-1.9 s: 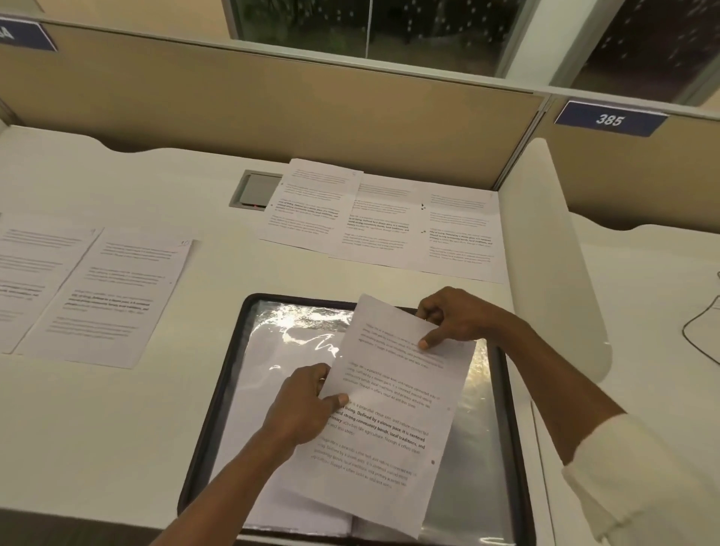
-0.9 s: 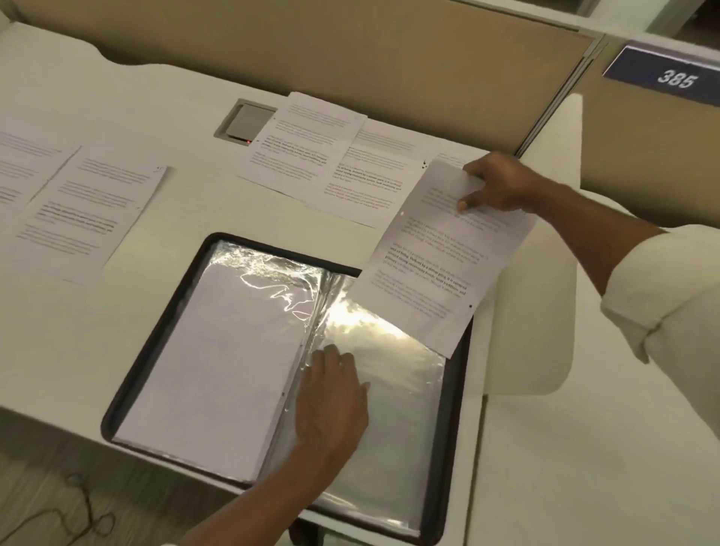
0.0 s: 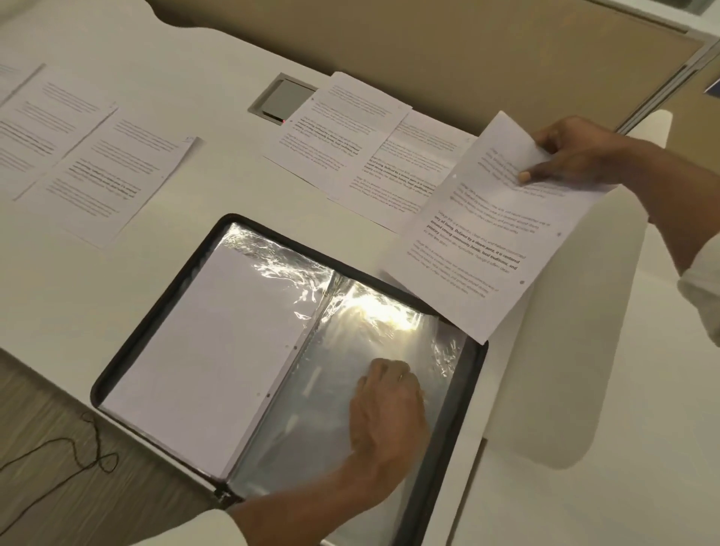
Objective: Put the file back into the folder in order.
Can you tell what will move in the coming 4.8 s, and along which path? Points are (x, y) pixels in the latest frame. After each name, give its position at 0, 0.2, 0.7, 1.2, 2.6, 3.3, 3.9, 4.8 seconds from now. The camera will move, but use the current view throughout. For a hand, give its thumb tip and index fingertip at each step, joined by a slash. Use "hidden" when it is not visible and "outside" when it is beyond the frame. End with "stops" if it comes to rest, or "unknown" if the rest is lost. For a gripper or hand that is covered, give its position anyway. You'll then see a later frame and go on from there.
printed paper sheet: (495, 229) (500, 231) (498, 236) (500, 240) (419, 236) (416, 241) (415, 246) (411, 261)
left hand: (421, 399)/(418, 399) (431, 377)/(401, 396) (400, 369)/(389, 388) (377, 339)/(382, 362) (438, 343)/(419, 356) (400, 346)/(366, 301) (420, 364)/(370, 302) (485, 443)/(452, 356)
right hand: (518, 184)/(515, 170) (516, 186)/(516, 172) (517, 186)/(511, 175) (509, 185)/(508, 175) (422, 185)/(426, 175) (444, 200)/(456, 194) (456, 245)/(467, 240) (454, 278)/(462, 275)

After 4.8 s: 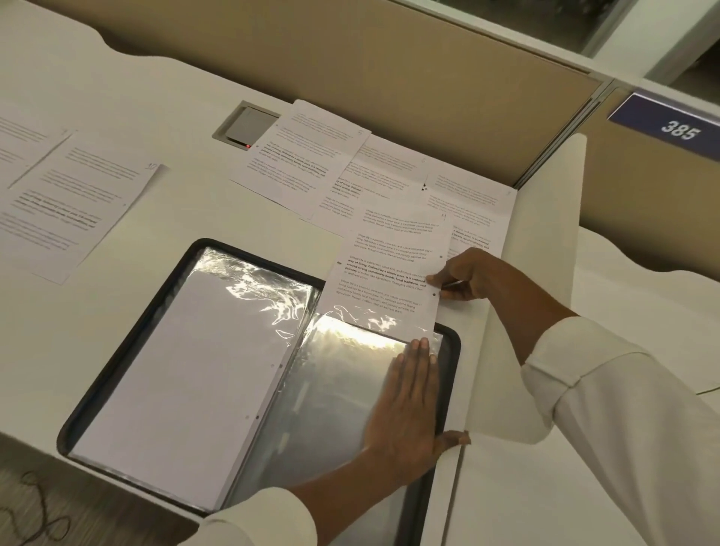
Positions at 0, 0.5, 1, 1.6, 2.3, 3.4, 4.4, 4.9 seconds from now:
printed paper sheet: (385, 272) (387, 276) (388, 282) (379, 292) (372, 328) (355, 379) (350, 392) (345, 400)
left hand: (470, 433)/(432, 356) (426, 398)/(387, 339) (343, 252)/(326, 245) (333, 278)/(330, 266) (342, 282)/(327, 271) (337, 284)/(337, 279) (345, 304)/(337, 284) (330, 343)/(314, 292)
right hand: (425, 285)/(432, 281) (426, 300)/(431, 291) (425, 294)/(433, 290) (426, 285)/(438, 283) (429, 296)/(446, 285) (420, 311)/(413, 300) (385, 329)/(395, 302) (377, 321)/(378, 305)

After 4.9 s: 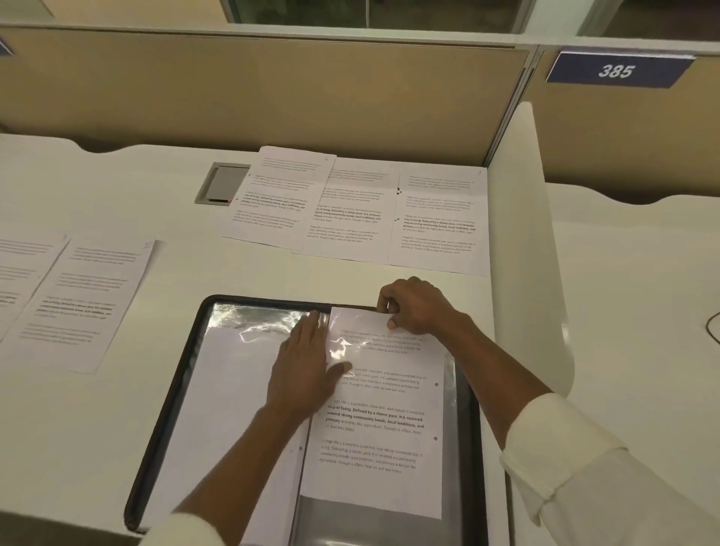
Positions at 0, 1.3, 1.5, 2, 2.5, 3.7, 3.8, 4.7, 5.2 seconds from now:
printed paper sheet: (378, 410) (389, 422) (390, 428) (388, 426) (385, 428) (309, 428) (289, 421) (300, 404) (300, 404)
clear plastic sleeve: (381, 426) (381, 426) (381, 426) (381, 426) (381, 426) (306, 415) (286, 409) (298, 391) (298, 391)
left hand: (349, 360)/(322, 317) (372, 502)/(308, 443) (373, 506)/(308, 446) (372, 509)/(308, 447) (374, 508)/(310, 446) (331, 451)/(303, 437) (266, 441)/(266, 445) (184, 397)/(172, 384) (224, 224)/(206, 238)
right hand: (387, 328)/(384, 312) (352, 347)/(348, 321) (353, 342)/(347, 325) (364, 351)/(366, 329) (385, 349)/(405, 332) (312, 527)/(297, 444) (274, 537)/(264, 443) (210, 401)/(231, 385) (267, 245)/(275, 242)

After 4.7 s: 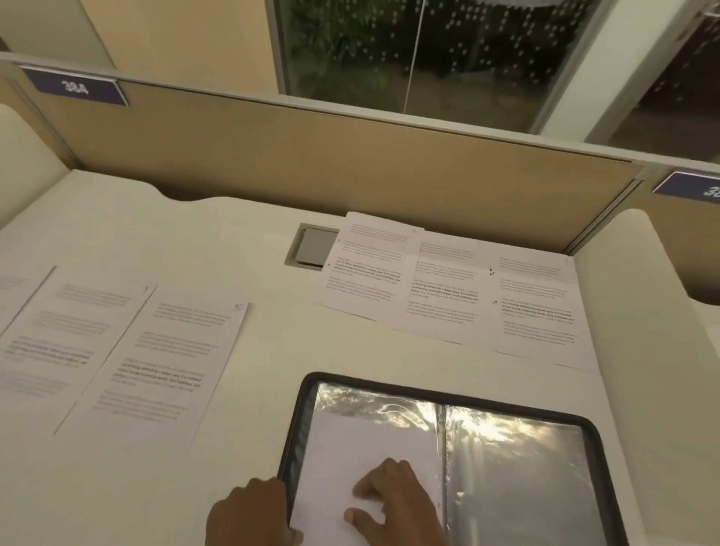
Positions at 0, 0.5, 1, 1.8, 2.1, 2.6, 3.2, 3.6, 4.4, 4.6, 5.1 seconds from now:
printed paper sheet: (369, 267) (369, 267) (370, 269) (388, 281) (400, 303) (412, 396) (461, 481) (519, 509) (540, 364) (540, 336) (547, 319)
left hand: (309, 506)/(286, 484) (334, 296)/(313, 309) (345, 254)/(326, 256) (354, 275)/(337, 280) (366, 293)/(356, 303) (377, 383)/(367, 373) (425, 484)/(420, 455) (489, 509)/(484, 481) (559, 490)/(526, 477) (607, 497)/(537, 458) (588, 502)/(586, 501)
right hand: (341, 514)/(352, 490) (385, 325)/(392, 322) (403, 270)/(416, 276) (405, 284)/(413, 275) (421, 308)/(423, 292) (449, 431)/(461, 418) (539, 428)/(541, 402) (564, 442)/(551, 414) (570, 329)/(570, 317) (574, 304)/(571, 292) (583, 289)/(577, 279)

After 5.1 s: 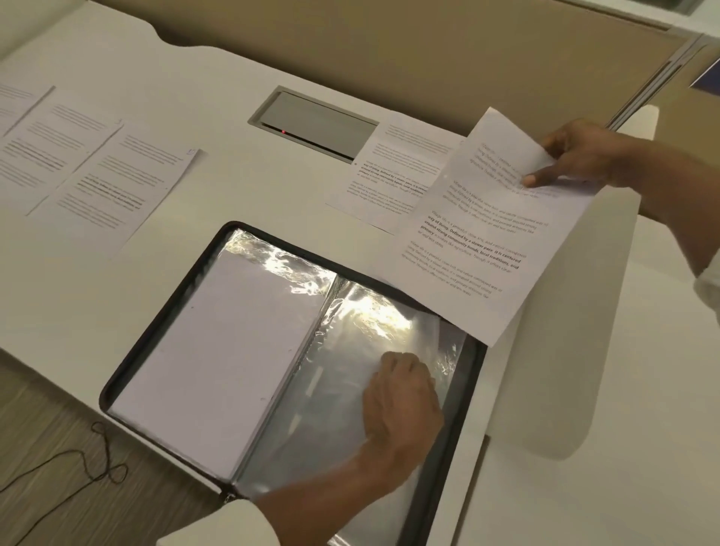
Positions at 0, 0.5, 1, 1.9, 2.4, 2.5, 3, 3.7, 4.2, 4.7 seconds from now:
printed paper sheet: (488, 225) (497, 231) (497, 224) (429, 235) (420, 244) (414, 246) (403, 254) stops
left hand: (430, 386)/(429, 384) (388, 363)/(378, 344) (396, 352)/(397, 361) (417, 353)/(402, 361) (439, 362)/(394, 363) (439, 374)/(392, 357) (452, 405)/(407, 330) (461, 415)/(423, 334) (460, 413)/(425, 334) (466, 400)/(430, 328)
right hand: (522, 187)/(523, 175) (524, 183)/(527, 174) (520, 176)/(525, 167) (436, 180)/(435, 163) (444, 189)/(433, 180) (451, 190)/(439, 181) (452, 211)/(453, 199) (451, 260)/(452, 254) (446, 292)/(437, 281) (445, 292)/(439, 280)

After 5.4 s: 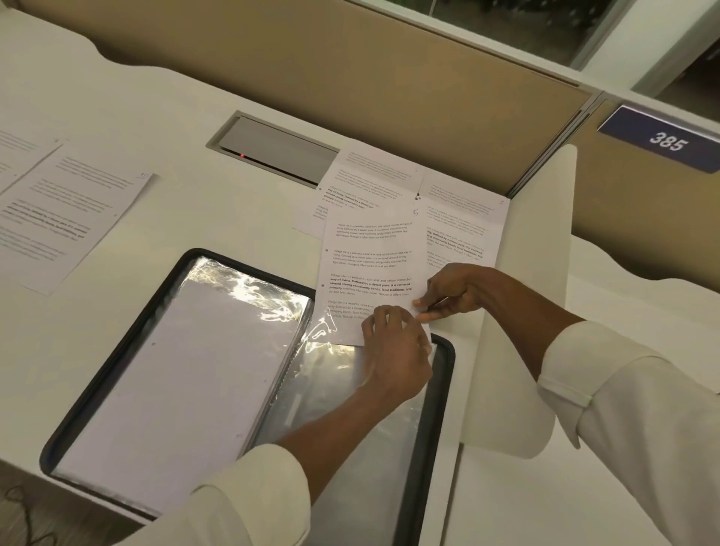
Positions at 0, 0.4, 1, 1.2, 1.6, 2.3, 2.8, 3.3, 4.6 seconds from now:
printed paper sheet: (371, 277) (372, 279) (381, 277) (377, 276) (379, 274) (386, 290) (378, 317) (369, 340) (350, 394)
left hand: (425, 348)/(418, 337) (434, 338)/(418, 329) (354, 276)/(339, 273) (339, 263)/(322, 256) (341, 267)/(332, 255) (336, 280)/(340, 267) (342, 282)/(338, 269) (347, 276)/(335, 265) (336, 304)/(333, 281)
right hand: (416, 312)/(408, 299) (414, 310)/(411, 302) (415, 319)/(410, 310) (415, 320)/(413, 310) (410, 324)/(413, 314) (418, 303)/(426, 300) (417, 303)/(429, 297) (419, 315)/(429, 298) (359, 328)/(369, 296)

